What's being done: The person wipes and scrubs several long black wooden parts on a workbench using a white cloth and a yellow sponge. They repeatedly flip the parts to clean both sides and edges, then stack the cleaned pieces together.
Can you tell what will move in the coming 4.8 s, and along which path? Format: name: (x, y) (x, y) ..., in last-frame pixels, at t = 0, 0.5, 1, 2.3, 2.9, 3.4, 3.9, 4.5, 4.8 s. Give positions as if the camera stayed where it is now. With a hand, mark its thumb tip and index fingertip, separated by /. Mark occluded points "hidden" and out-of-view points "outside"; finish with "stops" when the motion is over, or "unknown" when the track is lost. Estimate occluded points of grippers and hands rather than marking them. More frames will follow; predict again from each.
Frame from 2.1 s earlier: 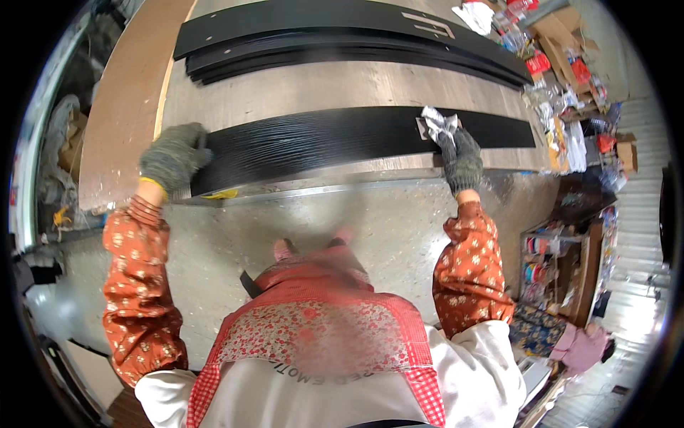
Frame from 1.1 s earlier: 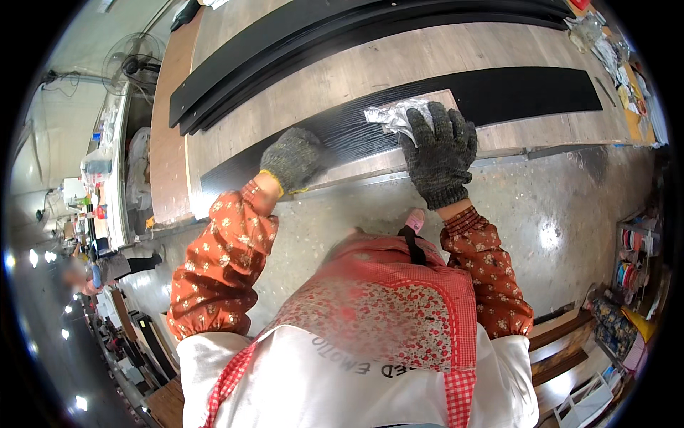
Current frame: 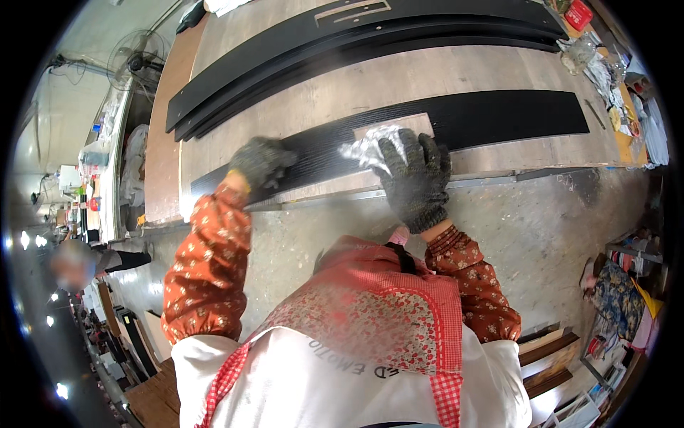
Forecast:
long black wooden board with rectangular cutout: (358, 134) (385, 139) (414, 135) (448, 136) (413, 148) (421, 144) (398, 139) (294, 153) (294, 153)
stained white cloth: (372, 148) (430, 125) (548, 120) (624, 133) (605, 52) (563, 104) (475, 153) (339, 149) (340, 138)
clear glass bottle with white cap: (577, 53) (577, 53) (577, 53) (627, 100) (585, 66) stops
left hand: (295, 155)/(285, 168) (286, 147)/(280, 152) (353, 138)/(350, 117) (440, 112)/(433, 96) (336, 142)/(314, 134) (339, 145)/(311, 137) (338, 145)/(306, 139) (379, 171)/(330, 156) (352, 146)/(323, 139)
right hand: (377, 170)/(383, 140) (439, 143)/(450, 118) (553, 134)/(562, 127) (637, 123)/(630, 110) (610, 57)/(613, 42) (572, 110)/(567, 93) (490, 151)/(468, 131) (354, 169)/(326, 142) (356, 108)/(337, 81)

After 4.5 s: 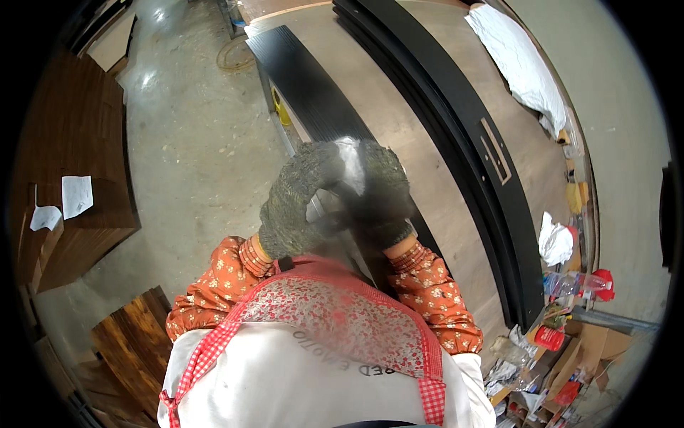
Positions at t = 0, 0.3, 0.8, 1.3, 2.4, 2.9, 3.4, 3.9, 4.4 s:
long black wooden board with rectangular cutout: (331, 118) (331, 118) (356, 173) (362, 175) (418, 273) (419, 286) (417, 283) (416, 286) (416, 280)
stained white cloth: (348, 166) (359, 162) (293, 71) (328, 130) hidden (476, 353) (511, 369) stops
yellow sponge: (475, 393) (475, 393) (475, 393) (475, 393) (475, 393) (475, 393) (480, 390) (475, 381) (467, 376)
left hand: (342, 218)/(342, 166) (356, 179)/(355, 151) (286, 77)/(281, 59) (320, 143)/(321, 108) (428, 212)/(432, 206) (390, 297)/(436, 282) (386, 296)/(433, 278) (391, 300)/(434, 283) (387, 298)/(433, 278)
right hand: (334, 189)/(353, 153) (395, 173)/(417, 147) (398, 210)/(412, 192) (401, 218)/(414, 198) (383, 230)/(407, 213) (468, 376)/(476, 377) (478, 383)/(484, 389) (462, 372)/(483, 370) (455, 371)/(472, 362)

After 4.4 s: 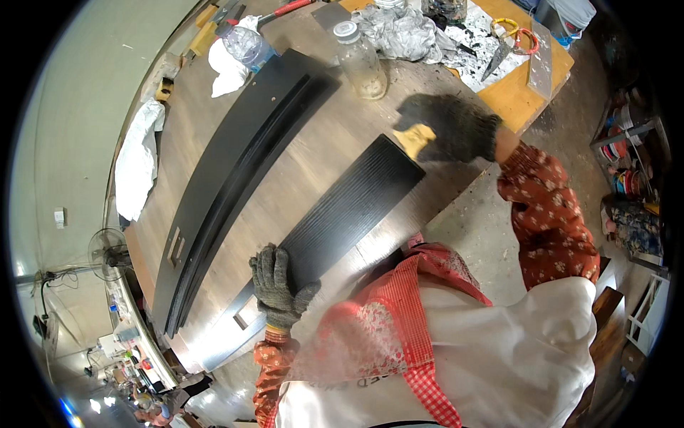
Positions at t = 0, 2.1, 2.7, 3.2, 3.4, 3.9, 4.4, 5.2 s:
long black wooden board with rectangular cutout: (305, 246) (266, 293) (267, 283) (283, 299) (292, 290) (289, 301) (248, 319) (211, 356)
yellow sponge: (414, 139) (333, 185) (242, 291) (471, 157) (383, 233) (440, 201) (271, 336) (210, 334)
left hand: (317, 284)/(281, 252) (279, 318)/(256, 306) (275, 324)/(259, 316) (279, 327)/(262, 323) (281, 325)/(266, 319) (281, 329)/(266, 318) (251, 346)/(235, 336) (238, 361)/(219, 357)
right hand: (417, 155)/(400, 124) (319, 212)/(329, 194) (249, 299)/(249, 285) (452, 182)/(468, 160) (385, 262)/(384, 235) (422, 233)/(426, 213) (272, 344)/(264, 329) (210, 344)/(205, 334)

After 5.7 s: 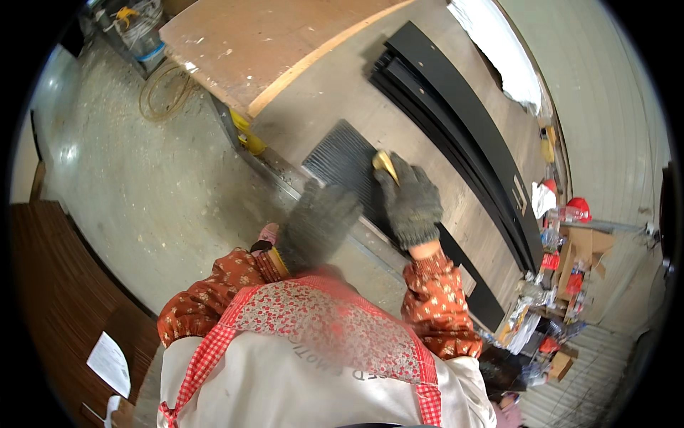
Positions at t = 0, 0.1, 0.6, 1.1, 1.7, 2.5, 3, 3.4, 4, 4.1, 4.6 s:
long black wooden board with rectangular cutout: (444, 244) (381, 215) (371, 145) (406, 233) (406, 233) (406, 233) (406, 233) (406, 233) (406, 233) (406, 233) (422, 237)
yellow sponge: (384, 164) (354, 132) (289, 184) (314, 194) (364, 237) (479, 327) (438, 284) (313, 182) (409, 254) (437, 280) (498, 329)
left hand: (350, 230)/(357, 205) (338, 219)/(349, 203) (355, 229)/(363, 210) (319, 245)/(325, 235) (304, 255)/(313, 247) (335, 275)/(342, 269) (322, 270)/(326, 266) (266, 258)/(272, 248) (314, 258)/(324, 256) (340, 271)/(350, 269) (430, 300)/(451, 292)
right hand: (384, 174)/(392, 156) (358, 147)/(365, 128) (317, 197)/(300, 155) (329, 212)/(320, 184) (360, 254)/(365, 230) (467, 327)/(477, 325) (424, 293)/(442, 278) (319, 196)/(323, 169) (396, 262)/(409, 245) (423, 284)/(440, 270) (491, 329)/(494, 329)

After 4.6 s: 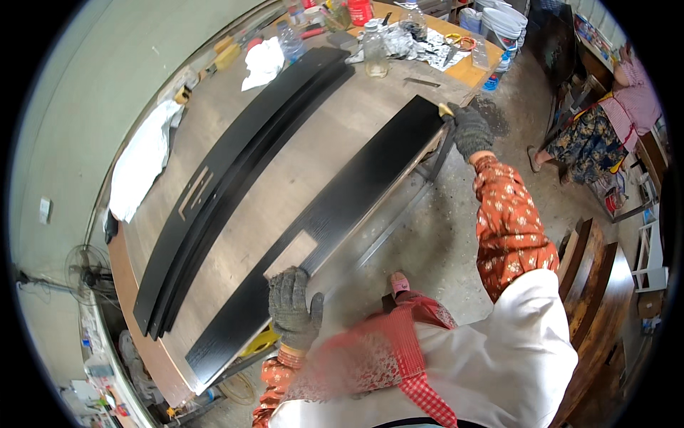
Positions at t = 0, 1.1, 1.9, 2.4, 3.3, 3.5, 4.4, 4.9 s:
long black wooden board with rectangular cutout: (315, 230) (317, 240) (334, 250) (337, 253) (322, 251) (325, 241) (320, 234) (326, 234)
stained white cloth: (400, 42) (400, 42) (399, 42) (397, 13) (369, 179) (395, 142) (406, 139) (379, 126)
yellow sponge: (445, 110) (466, 95) (440, 66) (426, 53) stops
left hand: (318, 295)/(304, 273) (311, 290)/(301, 266) (326, 287)/(289, 249) (325, 287)/(289, 247) (317, 283)/(288, 244) (317, 286)/(286, 247) (315, 280)/(286, 243) (326, 273)/(283, 238)
right hand: (448, 118)/(453, 107) (466, 97)/(470, 91) (414, 45)/(429, 27) (413, 10)/(424, 5) (361, 182)/(349, 166) (368, 155)/(364, 144) (382, 146)/(384, 128) (369, 142)/(369, 122)

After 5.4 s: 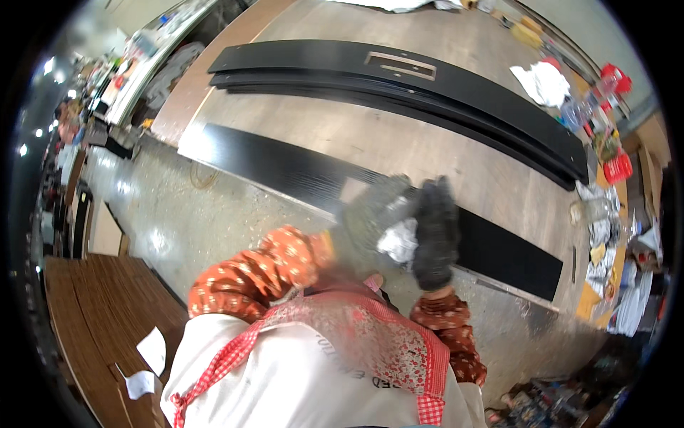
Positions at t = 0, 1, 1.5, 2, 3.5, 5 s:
long black wooden board with rectangular cutout: (347, 184) (351, 184) (350, 190) (349, 196) (418, 232) (411, 223)
stained white cloth: (399, 238) (339, 202) (208, 146) (251, 140) (622, 228) (608, 236)
yellow sponge: (597, 255) (597, 255) (597, 255) (597, 255) (597, 255) (560, 260)
left hand: (406, 239)/(411, 200) (307, 210)/(308, 184) (200, 144)/(195, 141) (237, 150)/(231, 129) (404, 255)/(422, 211) (386, 249)/(395, 211)
right hand: (414, 218)/(422, 189) (465, 221)/(474, 207) unknown

